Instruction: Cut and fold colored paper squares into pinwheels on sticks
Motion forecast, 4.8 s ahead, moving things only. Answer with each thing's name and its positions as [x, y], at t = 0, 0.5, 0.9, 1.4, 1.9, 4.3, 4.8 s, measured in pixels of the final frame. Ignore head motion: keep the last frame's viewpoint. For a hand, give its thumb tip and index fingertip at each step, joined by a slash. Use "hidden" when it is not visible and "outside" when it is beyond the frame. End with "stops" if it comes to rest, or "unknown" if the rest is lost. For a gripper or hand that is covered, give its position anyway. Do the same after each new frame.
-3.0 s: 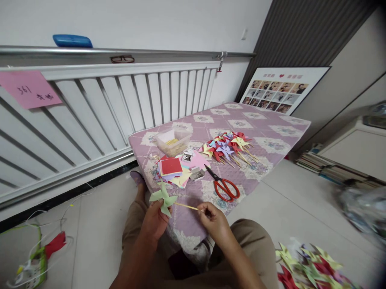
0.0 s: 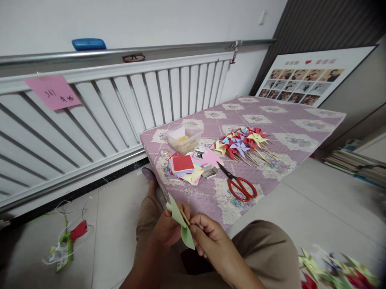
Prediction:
light green paper pinwheel: [180, 221] [180, 220] [180, 219] [188, 215] [195, 205] [245, 152] [245, 150]
thin wooden stick: [188, 224] [188, 223] [188, 224] [199, 232] [211, 240] [256, 164] [255, 164]
left hand: [181, 218]/[181, 219] [181, 218]/[180, 218] [182, 216]/[179, 219] [188, 210]/[187, 213] [198, 202]/[198, 201] unknown
right hand: [188, 223]/[190, 232] [188, 223]/[191, 234] [190, 225]/[192, 236] [191, 221]/[196, 232] [197, 211]/[200, 224] [264, 167]/[261, 166] [269, 169]/[263, 170]

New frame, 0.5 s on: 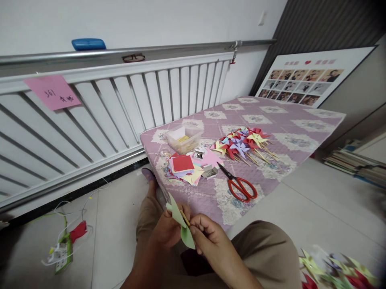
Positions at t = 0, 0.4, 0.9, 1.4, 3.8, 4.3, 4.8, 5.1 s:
light green paper pinwheel: [180, 221] [180, 220] [188, 216] [195, 205] [246, 152] stops
thin wooden stick: [188, 224] [189, 225] [200, 233] [211, 242] [257, 165] stops
left hand: [182, 219]/[180, 219] [182, 217]/[179, 220] [189, 211]/[188, 214] [199, 203]/[199, 201] unknown
right hand: [188, 224]/[191, 235] [190, 226]/[192, 238] [191, 222]/[197, 233] [197, 212]/[200, 225] [264, 167]/[262, 166] [270, 170]/[263, 171] [221, 192]/[214, 191] [219, 191]/[213, 190]

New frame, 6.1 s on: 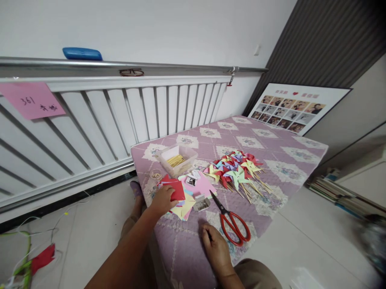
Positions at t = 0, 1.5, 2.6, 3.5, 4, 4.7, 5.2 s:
red paper square: [175, 190] [174, 189] [198, 222] [200, 240] [201, 236] [198, 230] [195, 229]
left hand: [176, 201]/[175, 193] [169, 191]/[174, 192] [185, 228]/[194, 221] [183, 231]/[186, 226] [196, 238]/[196, 233] [197, 230]/[195, 227] [194, 229]/[191, 225]
right hand: [205, 230]/[200, 229] [205, 230]/[201, 229] [208, 229]/[201, 227] [209, 233]/[206, 236] [211, 231]/[208, 233] [206, 237]/[205, 234] [217, 232]/[213, 226]

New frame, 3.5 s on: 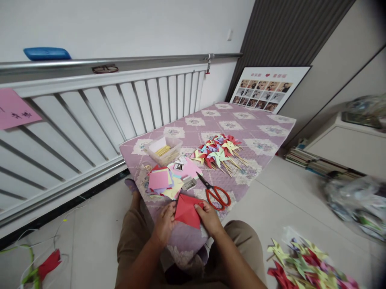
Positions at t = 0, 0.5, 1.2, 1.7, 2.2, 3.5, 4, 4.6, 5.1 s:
red paper square: [189, 210] [189, 207] [187, 203] [185, 203] [184, 202] [164, 204] [166, 205] [170, 206] [172, 206]
red-handled scissors: [213, 192] [213, 192] [213, 192] [213, 192] [212, 192] hidden hidden [194, 249] [195, 249]
left hand: [173, 206]/[177, 202] [185, 209]/[185, 206] [186, 203]/[184, 202] [183, 203]/[181, 201] [182, 204]/[179, 202] [162, 207]/[161, 205] [164, 207]/[164, 205] [169, 207]/[167, 206] [171, 206]/[171, 209]
right hand: [195, 203]/[194, 206] [196, 201]/[195, 204] [193, 207]/[193, 205] [202, 202]/[199, 199] [216, 200]/[211, 193] unknown

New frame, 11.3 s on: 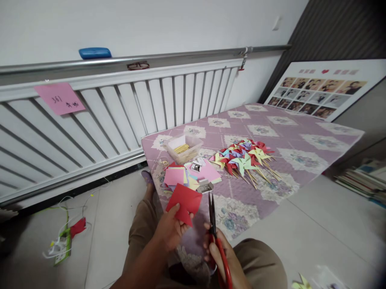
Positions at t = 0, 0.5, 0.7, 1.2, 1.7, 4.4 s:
red paper square: [184, 204] [180, 198] [182, 200] [186, 205] [185, 205] [195, 233]
red-handled scissors: [215, 238] [211, 244] [210, 247] [205, 255] [206, 254] [219, 235]

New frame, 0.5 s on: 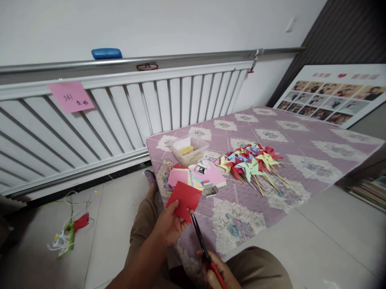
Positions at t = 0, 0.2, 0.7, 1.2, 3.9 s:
red paper square: [184, 201] [186, 203] [190, 208] [190, 208] [200, 238]
red-handled scissors: [215, 251] [214, 253] [209, 261] [210, 261] [224, 242]
left hand: [180, 200]/[184, 199] [182, 201]/[186, 200] [185, 206]/[189, 205] [185, 207]/[189, 206] unknown

